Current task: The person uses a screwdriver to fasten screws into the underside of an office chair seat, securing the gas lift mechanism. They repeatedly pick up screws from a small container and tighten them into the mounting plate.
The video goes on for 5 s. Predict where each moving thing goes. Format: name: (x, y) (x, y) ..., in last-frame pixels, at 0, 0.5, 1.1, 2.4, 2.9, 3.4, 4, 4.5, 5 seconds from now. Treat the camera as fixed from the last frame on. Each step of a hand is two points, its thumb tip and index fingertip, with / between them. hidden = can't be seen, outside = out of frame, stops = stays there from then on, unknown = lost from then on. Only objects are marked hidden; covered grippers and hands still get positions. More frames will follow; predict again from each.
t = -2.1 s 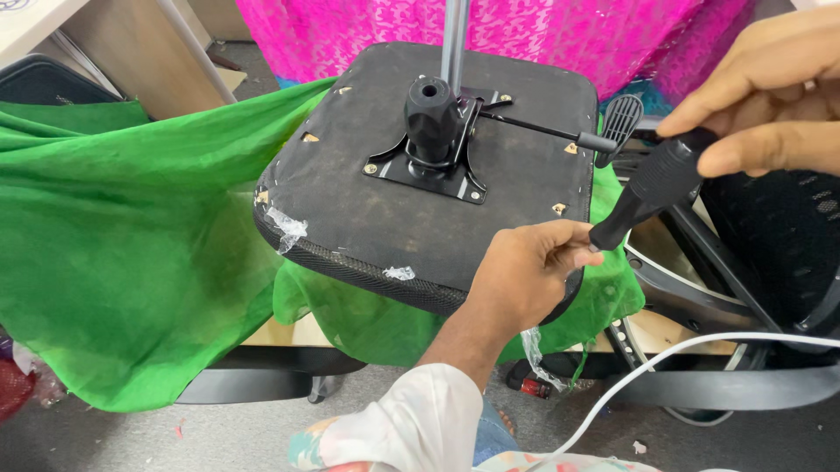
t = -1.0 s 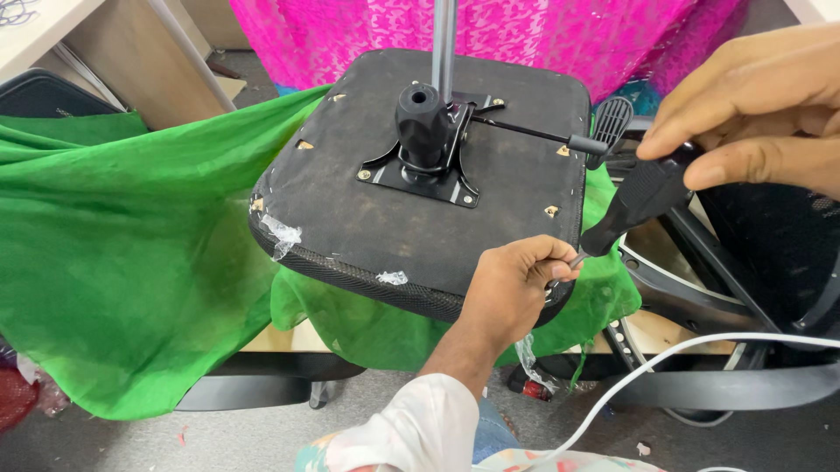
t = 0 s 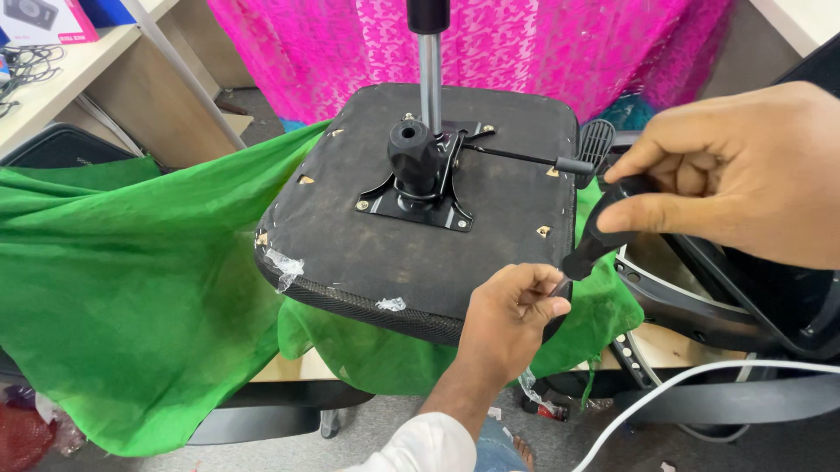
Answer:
black-handled screwdriver: (593, 244) (598, 245) (609, 256) (621, 241) (633, 245) (636, 243) (626, 239) (627, 238) (631, 245)
right hand: (638, 221)/(633, 192) (625, 228)/(623, 192) (648, 224)/(671, 208) (700, 198)/(675, 172) (693, 208)/(661, 187) (720, 199)/(684, 173) (697, 197)/(677, 166) (684, 202)/(674, 166) (684, 196)/(700, 177)

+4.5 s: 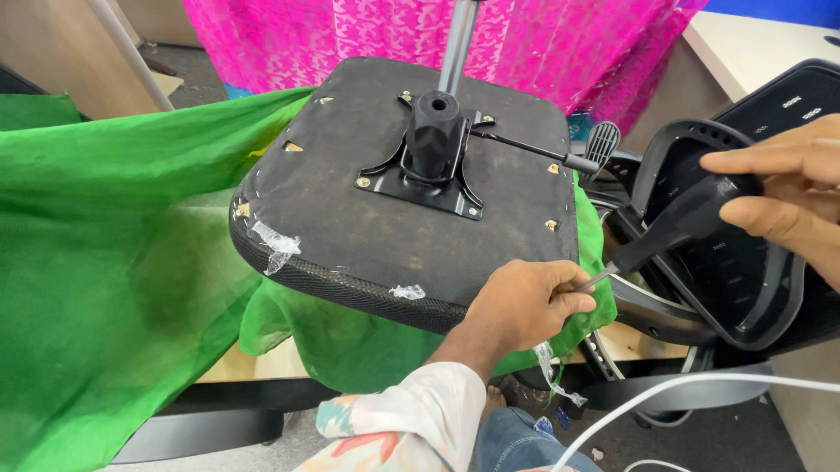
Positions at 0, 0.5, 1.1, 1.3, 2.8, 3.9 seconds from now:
left hand: (587, 299)/(587, 287) (591, 299)/(584, 290) (592, 297)/(587, 294) (589, 295)/(588, 296) (588, 287)/(597, 283) (586, 282)/(592, 286)
right hand: (725, 203)/(714, 168) (714, 199)/(727, 183) (715, 200)/(723, 195) (710, 212)/(700, 180) (734, 194)/(718, 172) (693, 217)/(671, 188)

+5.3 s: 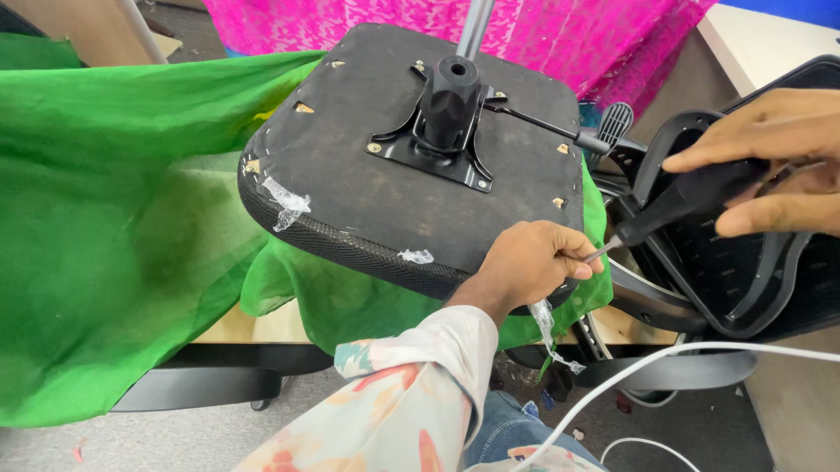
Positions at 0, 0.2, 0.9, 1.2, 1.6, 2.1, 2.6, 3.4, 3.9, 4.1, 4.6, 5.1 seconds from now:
black-handled screwdriver: (663, 211) (660, 215) (663, 223) (663, 222) (658, 231) (642, 225) (665, 270) outside outside outside outside outside
small metal screw: hidden hidden hidden hidden hidden hidden hidden outside outside outside outside (827, 308)
left hand: (588, 272)/(596, 264) (587, 271)/(598, 261) (595, 272)/(601, 267) (592, 266)/(603, 267) (589, 266)/(598, 268) (581, 264)/(590, 267) (578, 276)/(584, 280) outside outside outside outside (753, 306)/(746, 288)
right hand: (709, 206)/(684, 167) (698, 192)/(688, 164) (709, 189)/(712, 185) (722, 206)/(690, 171) (691, 202)/(700, 193) (653, 235)/(637, 202) (686, 287)/(675, 263) outside outside outside outside outside/(808, 409)

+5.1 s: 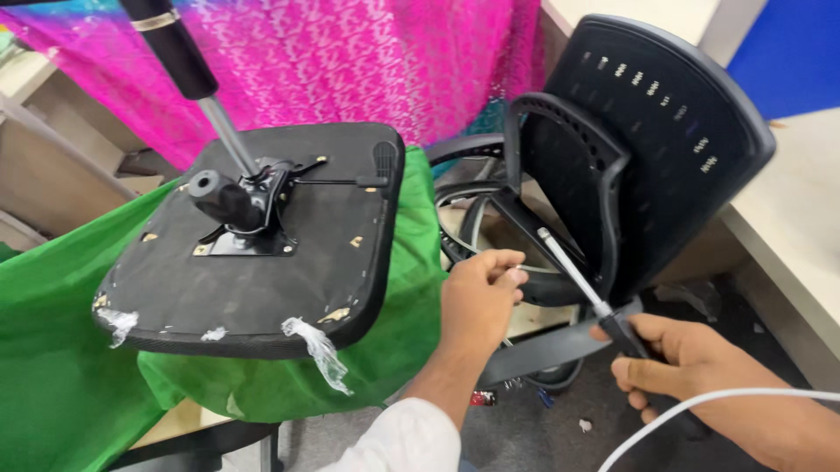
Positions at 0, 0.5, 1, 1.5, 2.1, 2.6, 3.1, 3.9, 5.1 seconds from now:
black-handled screwdriver: (614, 328) (455, 274) (444, 256) (419, 220) (361, 179) (387, 178) (371, 173) (382, 175) (380, 175)
small metal screw: (520, 267) (332, 250) (347, 249) (346, 243) (343, 252) (334, 250) (335, 249) hidden hidden
left hand: (516, 274)/(517, 258) (346, 257)/(352, 249) (367, 248)/(373, 246) (366, 250)/(375, 248) (371, 248)/(376, 244) (361, 247)/(371, 241) (362, 238)/(371, 239) (360, 236)/(369, 234) (370, 241)/(377, 235)
right hand: (613, 364)/(602, 343) (460, 305)/(460, 283) (437, 283)/(445, 258) (434, 232)/(419, 213) (382, 158)/(359, 146) (380, 139)/(409, 137) (373, 138)/(362, 121) (382, 129)/(408, 125) (382, 136)/(392, 122)

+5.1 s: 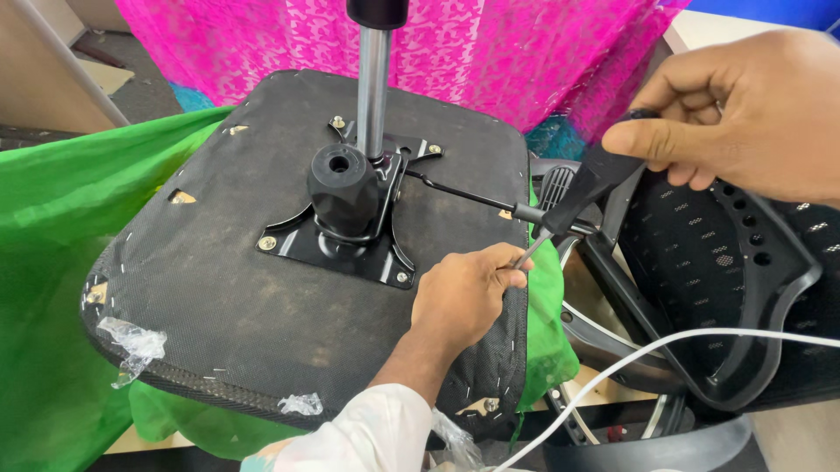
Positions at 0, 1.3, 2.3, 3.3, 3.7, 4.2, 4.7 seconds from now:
black-handled screwdriver: (580, 194) (593, 205) (576, 199) (577, 204) (568, 198) (580, 194) (568, 206)
right hand: (631, 144)/(635, 125) (625, 157)/(601, 120) (610, 141)/(649, 144) (617, 153)/(617, 143) (599, 157)/(579, 132) (624, 147)/(590, 128) (607, 161)/(579, 132)

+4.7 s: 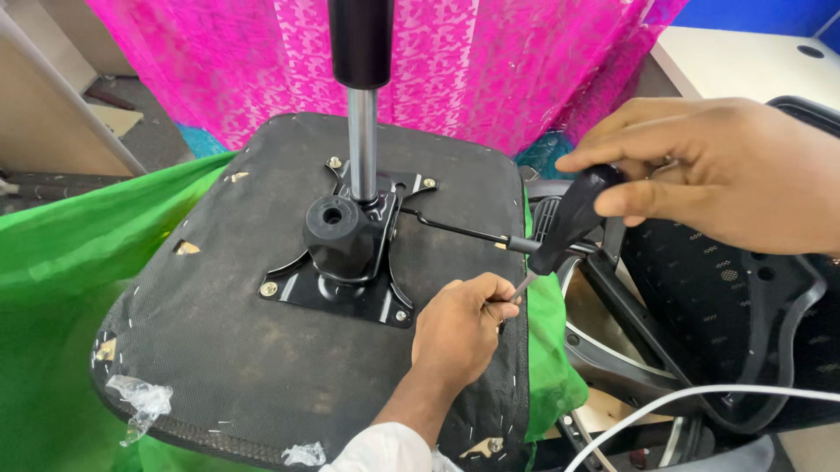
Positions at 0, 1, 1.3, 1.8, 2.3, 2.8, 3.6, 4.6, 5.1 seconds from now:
black-handled screwdriver: (560, 236) (550, 231) (565, 238) (569, 238) (584, 242) (576, 239) stops
left hand: (517, 300)/(512, 296) (509, 298)/(515, 300) (509, 304)/(518, 297) (514, 307)/(518, 294) (517, 302)/(522, 291) (516, 303)/(520, 292) (523, 301)/(517, 293) (523, 290)/(523, 279) (529, 298)/(523, 289)
right hand: (596, 193)/(568, 162) (602, 208)/(568, 146) (599, 211)/(585, 173) (594, 203)/(611, 176) (617, 196)/(597, 176) (624, 199)/(593, 170) (624, 190)/(608, 166) (616, 179)/(613, 155) (621, 186)/(611, 175)

